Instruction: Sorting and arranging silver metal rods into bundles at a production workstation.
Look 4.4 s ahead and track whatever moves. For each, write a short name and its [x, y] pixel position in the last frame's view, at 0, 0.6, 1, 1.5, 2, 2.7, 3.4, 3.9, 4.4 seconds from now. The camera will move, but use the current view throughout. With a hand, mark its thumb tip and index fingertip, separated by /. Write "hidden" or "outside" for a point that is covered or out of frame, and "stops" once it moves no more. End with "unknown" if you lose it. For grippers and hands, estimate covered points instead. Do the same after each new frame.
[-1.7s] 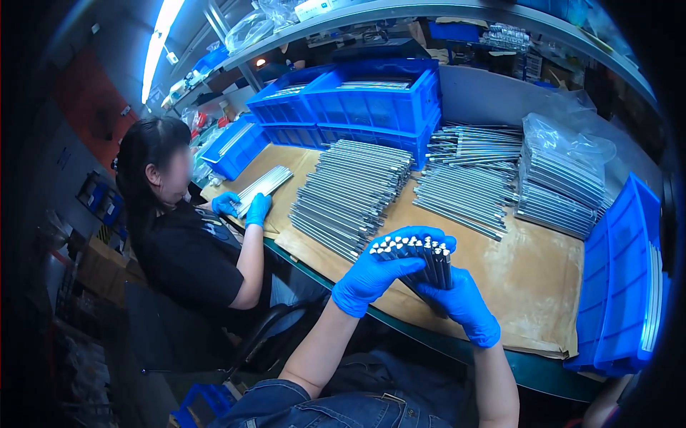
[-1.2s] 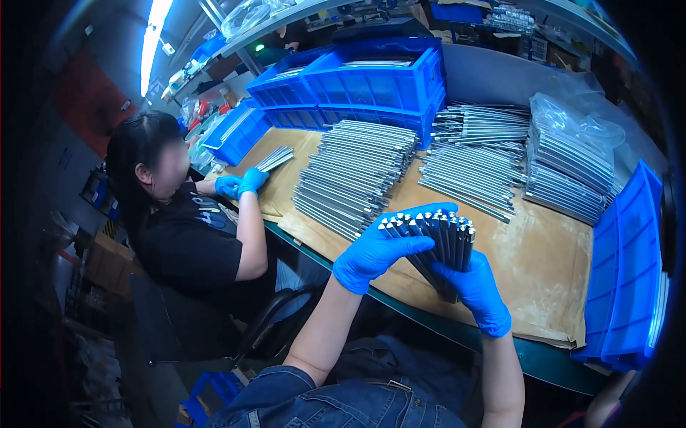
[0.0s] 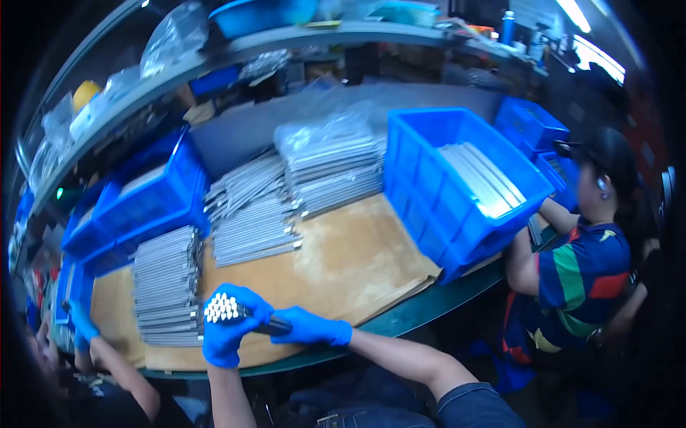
bundle of silver metal rods: [247, 318] [242, 318] [226, 336] [249, 274] [462, 111] [495, 164] [490, 173] stops
left hand: [263, 323]/[253, 309] [255, 330]/[248, 310] [244, 349]/[238, 331] [230, 290]/[232, 277] [251, 310]/[257, 301] [255, 312]/[260, 304] [259, 310]/[263, 302] [260, 311]/[263, 303] [271, 311]/[270, 301]
right hand: [273, 340]/[269, 324] [267, 337]/[260, 319] [256, 340]/[240, 324] [274, 298]/[273, 276] [479, 138]/[478, 123] [504, 165]/[506, 162] [481, 174]/[490, 161] [474, 169]/[474, 170] [487, 135]/[489, 128]

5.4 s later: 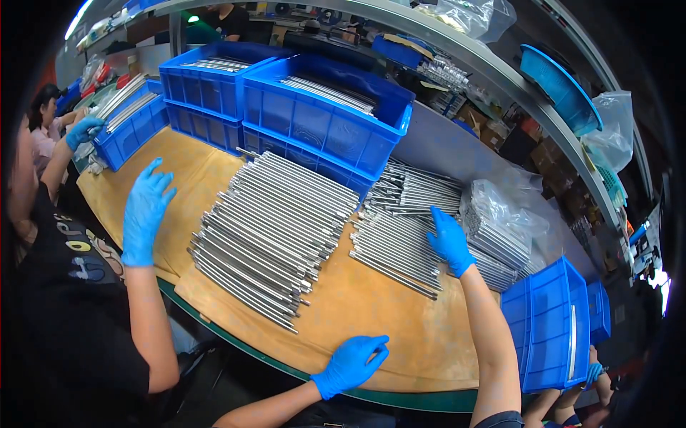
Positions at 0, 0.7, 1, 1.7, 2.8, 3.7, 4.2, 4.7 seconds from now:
bundle of silver metal rods: [416, 190] [416, 190] [413, 188] [411, 194] [460, 156] [473, 314] [475, 327] [454, 330]
single silver metal rod: [393, 278] [393, 278] [393, 278] [393, 278] [393, 278] [350, 273] [392, 284] [410, 308]
left hand: [385, 353]/[386, 340] [381, 354]/[383, 342] [380, 354]/[382, 341] [379, 354]/[381, 341] [375, 358]/[376, 347] [362, 277]/[362, 266] [392, 274]/[395, 266] [431, 343]/[438, 318]
right hand: [427, 235]/[434, 208] [410, 213]/[417, 173] [414, 209]/[415, 176] [418, 199]/[419, 191] [447, 138]/[451, 136] [477, 286]/[487, 271] [470, 306]/[486, 279] [453, 314]/[459, 297]

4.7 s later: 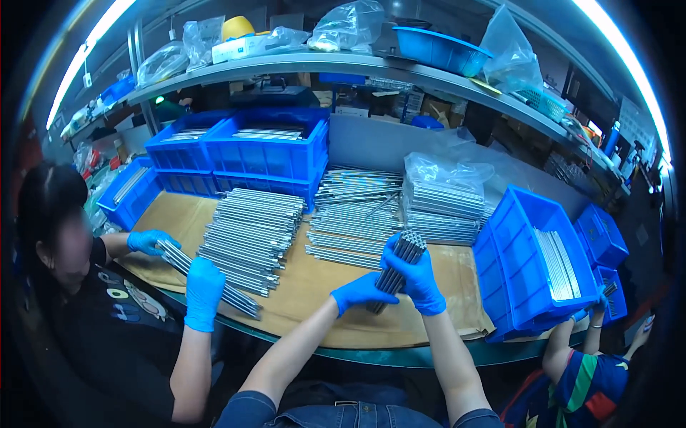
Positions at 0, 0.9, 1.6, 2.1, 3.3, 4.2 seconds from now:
bundle of silver metal rods: [394, 273] [379, 284] [353, 347] [364, 358] stops
left hand: [395, 299]/[401, 277] [375, 320]/[380, 303] [366, 371]/[371, 372] [376, 386]/[379, 381] [356, 385]/[366, 385] [353, 388]/[360, 385]
right hand: [386, 258]/[389, 244] [360, 298]/[356, 283] [345, 332]/[338, 339] [356, 373]/[348, 369] [368, 380]/[359, 372] unknown

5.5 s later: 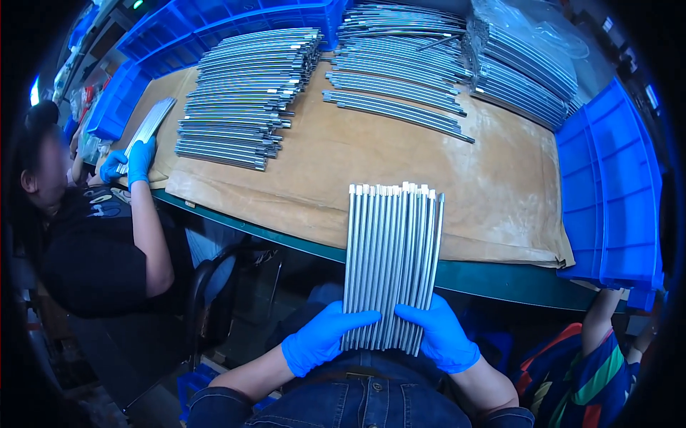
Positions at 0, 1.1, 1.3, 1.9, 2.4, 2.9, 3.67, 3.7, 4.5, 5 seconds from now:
left hand: [376, 314]/[387, 301] [383, 316]/[393, 301] [384, 316]/[391, 300] [394, 316]/[400, 298] [394, 318]/[402, 300] [399, 307]/[410, 295] [393, 317]/[400, 300] [392, 317]/[399, 300] [384, 318]/[389, 296] [376, 316]/[383, 298]
right hand: [400, 308]/[393, 288] [410, 310]/[403, 285] [406, 309]/[402, 284] [402, 309]/[397, 286] [403, 307]/[393, 288] [417, 300]/[399, 290] [401, 309]/[387, 300] [401, 308]/[387, 300] [396, 312]/[382, 294] [386, 302]/[369, 285]

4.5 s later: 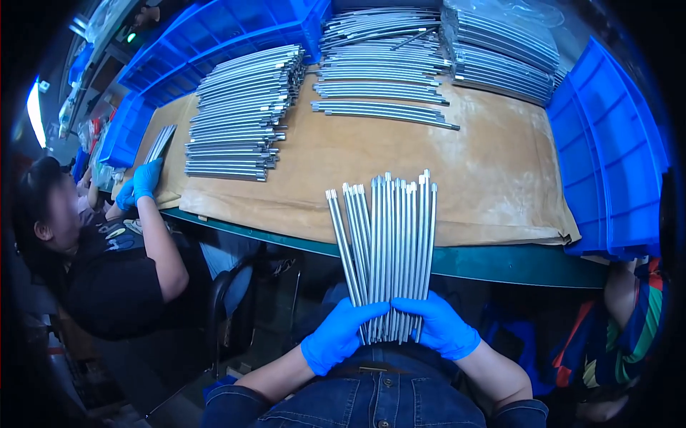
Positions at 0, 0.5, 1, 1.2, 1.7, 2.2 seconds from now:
left hand: [387, 309]/[393, 288] [379, 307]/[388, 291] [367, 298]/[382, 290] [364, 297]/[381, 290] [374, 300]/[381, 286] [363, 299]/[380, 285]
right hand: [399, 302]/[386, 287] [388, 293]/[373, 279] [406, 303]/[392, 282] [411, 303]/[397, 283] unknown

